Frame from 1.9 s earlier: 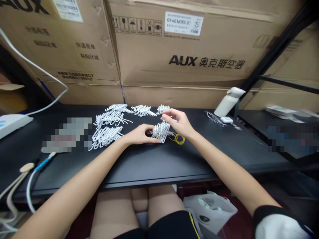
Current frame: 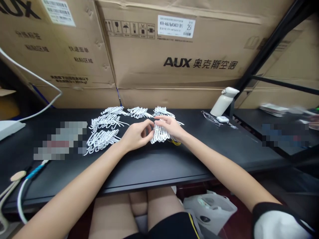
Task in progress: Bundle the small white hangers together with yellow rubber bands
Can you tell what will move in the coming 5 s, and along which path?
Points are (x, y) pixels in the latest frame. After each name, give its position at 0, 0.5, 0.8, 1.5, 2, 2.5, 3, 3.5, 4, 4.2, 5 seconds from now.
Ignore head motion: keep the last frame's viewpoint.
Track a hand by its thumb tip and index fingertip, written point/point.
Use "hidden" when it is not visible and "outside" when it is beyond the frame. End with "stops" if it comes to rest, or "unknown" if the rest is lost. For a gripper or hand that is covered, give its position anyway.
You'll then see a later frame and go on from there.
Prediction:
banded bundle of small white hangers: (160, 133) (160, 132) (162, 130) (155, 127) (154, 126) (153, 123) (152, 124) (153, 123) (150, 120) (153, 119) (148, 121)
left hand: (153, 133)/(154, 130) (153, 130)/(155, 131) (154, 131)/(156, 131) (155, 127)/(154, 119) (157, 131)/(148, 124) (154, 128)/(146, 121) (154, 128)/(144, 122) (153, 126)/(146, 120) (144, 115)/(150, 122) (146, 117)/(148, 121) (146, 118)/(146, 121)
right hand: (155, 122)/(153, 119) (155, 123)/(155, 125) (158, 120)/(157, 121) (150, 135)/(149, 119) (154, 130)/(156, 130) (158, 127)/(158, 127) (157, 127)/(160, 129) (164, 122)/(160, 120) (156, 124)/(156, 119) (159, 119)/(159, 117) (158, 120)/(158, 119)

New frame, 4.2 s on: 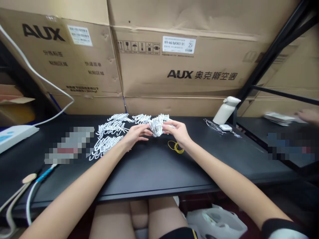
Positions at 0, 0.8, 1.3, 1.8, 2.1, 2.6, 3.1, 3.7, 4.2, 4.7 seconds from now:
banded bundle of small white hangers: (157, 126) (153, 128) (187, 106) (193, 118) (193, 118) (192, 116) stops
loose bunch of small white hangers: (105, 146) (105, 146) (105, 146) (105, 146) (105, 146) (105, 146) (105, 146) (140, 139) (145, 133) (145, 132)
left hand: (151, 125)/(152, 128) (150, 126)/(150, 128) (145, 120)/(145, 121) (149, 123)/(148, 124) (150, 125)/(149, 126) (155, 135)/(153, 133) (114, 123)/(113, 118) (147, 145)/(144, 135) (155, 136)/(152, 124) (150, 137)/(152, 125)
right hand: (162, 126)/(163, 125) (162, 128)/(162, 127) (194, 110)/(195, 111) (201, 115)/(199, 118) (201, 120)/(200, 121) (198, 120)/(202, 112) (197, 115)/(199, 106) (192, 115)/(193, 107) (166, 128)/(163, 128) (156, 130)/(154, 132)

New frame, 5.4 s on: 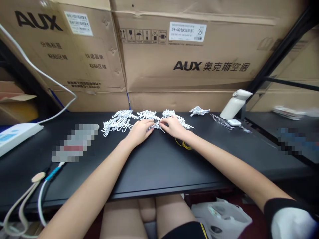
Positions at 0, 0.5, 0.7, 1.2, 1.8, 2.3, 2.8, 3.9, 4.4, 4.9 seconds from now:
left hand: (153, 129)/(156, 125) (154, 130)/(157, 127) (154, 131)/(155, 127) (153, 130)/(155, 129) (165, 131)/(164, 122) (150, 111)/(154, 117) (153, 117)/(154, 121) (153, 117)/(154, 122) (154, 114)/(158, 122) (155, 115)/(157, 124)
right hand: (161, 125)/(159, 127) (160, 124)/(156, 126) (163, 123)/(159, 126) (168, 121)/(164, 123) (164, 129)/(157, 123) (164, 129)/(161, 129) (165, 129)/(161, 127) (176, 115)/(174, 115) (171, 120)/(168, 120) (164, 127)/(163, 127)

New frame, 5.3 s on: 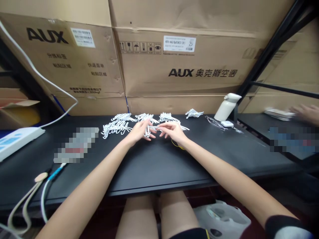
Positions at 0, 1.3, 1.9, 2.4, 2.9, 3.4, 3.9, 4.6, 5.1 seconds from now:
left hand: (151, 119)/(153, 126) (141, 113)/(143, 122) (144, 116)/(145, 123) (146, 117)/(146, 125) (148, 118)/(149, 125) (151, 119)/(153, 125) (152, 119)/(155, 127) (152, 121)/(155, 130) (156, 123)/(155, 129)
right hand: (159, 129)/(157, 129) (158, 130)/(155, 130) (164, 134)/(160, 133) (166, 128)/(164, 128) (163, 124)/(164, 123) (162, 126)/(163, 123) (159, 131)/(159, 130) (159, 130)/(161, 128) (158, 132)/(159, 131)

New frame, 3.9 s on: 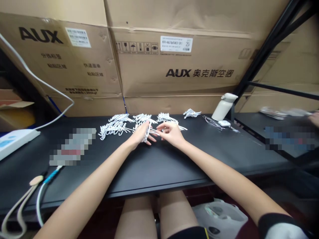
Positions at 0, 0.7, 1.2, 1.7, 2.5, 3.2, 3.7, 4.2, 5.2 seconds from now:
left hand: (150, 120)/(153, 128) (150, 122)/(153, 131) (154, 124)/(152, 130) (156, 124)/(153, 129) (154, 122)/(154, 126) (157, 124)/(154, 127) (157, 124)/(156, 128) (151, 120)/(155, 127) (153, 121)/(154, 133)
right hand: (157, 132)/(157, 131) (157, 131)/(159, 128) (155, 133)/(156, 132) (153, 136)/(152, 137) (156, 129)/(156, 131) (153, 132)/(154, 135) (153, 134)/(154, 137) (155, 130)/(156, 133) (152, 137)/(152, 140)

